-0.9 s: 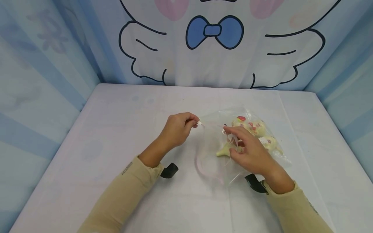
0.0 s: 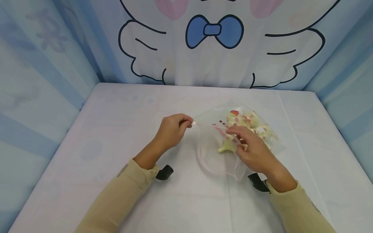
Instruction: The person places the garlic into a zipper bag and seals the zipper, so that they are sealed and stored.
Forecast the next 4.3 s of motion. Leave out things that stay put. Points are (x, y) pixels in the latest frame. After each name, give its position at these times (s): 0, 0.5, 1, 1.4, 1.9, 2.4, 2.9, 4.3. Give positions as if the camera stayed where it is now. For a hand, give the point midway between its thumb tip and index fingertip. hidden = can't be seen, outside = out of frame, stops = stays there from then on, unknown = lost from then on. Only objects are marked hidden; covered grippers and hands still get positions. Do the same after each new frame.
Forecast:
clear zipper bag of garlic bulbs: (235, 136) (235, 130) (235, 129) (240, 127) stops
left hand: (191, 121) (189, 125) (191, 128) (193, 128) (195, 128) (196, 129) (196, 129) (200, 133)
right hand: (232, 138) (236, 138) (234, 139) (215, 132) (200, 130) (201, 130) (209, 133) (225, 142)

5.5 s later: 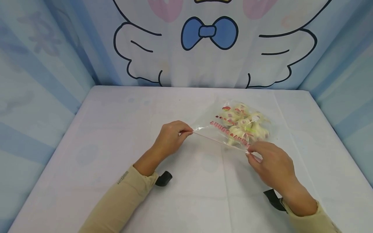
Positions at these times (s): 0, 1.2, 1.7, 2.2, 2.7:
clear zipper bag of garlic bulbs: (234, 127) (230, 125) (227, 126) (223, 125) (222, 125)
left hand: (193, 132) (189, 132) (187, 137) (191, 156) (191, 157)
right hand: (248, 153) (264, 158) (264, 156) (266, 148) (263, 146)

